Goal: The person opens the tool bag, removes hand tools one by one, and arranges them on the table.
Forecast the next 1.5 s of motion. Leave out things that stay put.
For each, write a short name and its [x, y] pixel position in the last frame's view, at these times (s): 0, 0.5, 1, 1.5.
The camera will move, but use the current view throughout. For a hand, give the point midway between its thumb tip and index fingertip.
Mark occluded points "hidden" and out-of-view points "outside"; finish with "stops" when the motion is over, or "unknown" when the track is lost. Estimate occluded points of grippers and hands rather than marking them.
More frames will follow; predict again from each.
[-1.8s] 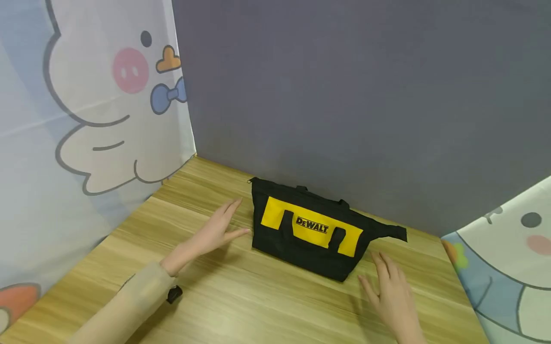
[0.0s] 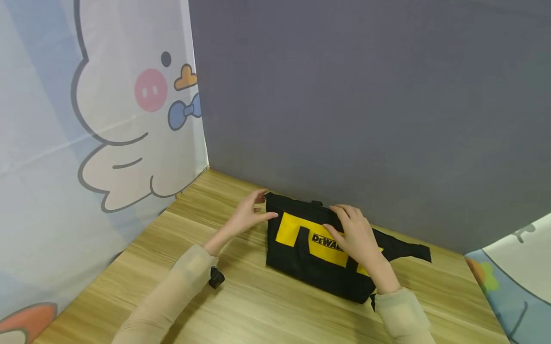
right hand: [329, 220] [303, 208] [279, 200] [264, 199]

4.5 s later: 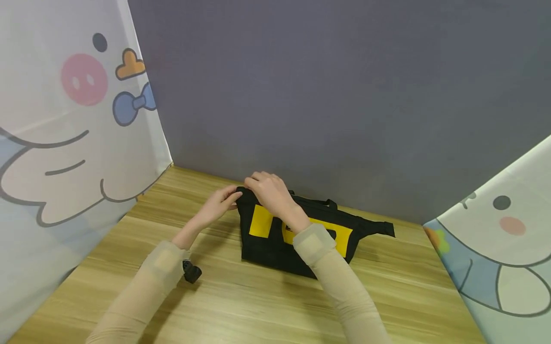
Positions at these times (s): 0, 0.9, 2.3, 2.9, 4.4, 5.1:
right hand: [245, 189] [253, 190] [261, 193] [272, 196] [289, 198] [293, 199]

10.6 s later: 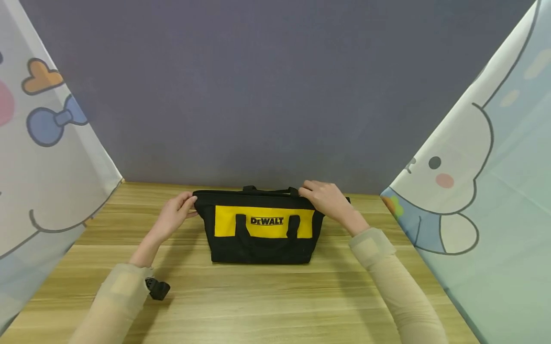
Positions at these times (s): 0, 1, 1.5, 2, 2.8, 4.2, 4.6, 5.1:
left hand: [189, 204] [189, 204] [189, 204] [189, 203] [191, 203] [189, 203] [191, 202] [190, 192]
right hand: [303, 196] [321, 197] [324, 198] [325, 197] [339, 199] [354, 200] [353, 204] [343, 204]

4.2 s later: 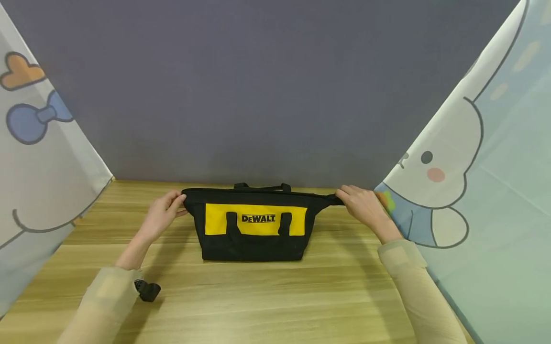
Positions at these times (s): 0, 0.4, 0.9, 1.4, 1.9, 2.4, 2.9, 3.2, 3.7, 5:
left hand: [178, 202] [180, 201] [179, 191] [186, 189] [198, 192] [204, 185] [207, 189] [210, 192] [217, 194] [226, 208]
right hand: [346, 197] [345, 200] [334, 201] [298, 198] [277, 195] [270, 195] [268, 197] [267, 201] [265, 217] [259, 211]

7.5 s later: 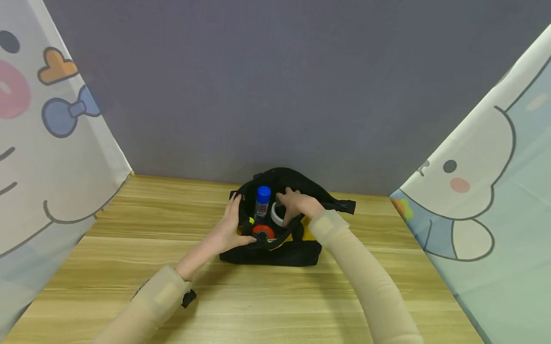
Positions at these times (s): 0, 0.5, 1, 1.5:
white tape roll: [282, 213] [281, 209] [282, 205] [284, 199]
right hand: [278, 213] [277, 209] [278, 206] [280, 199]

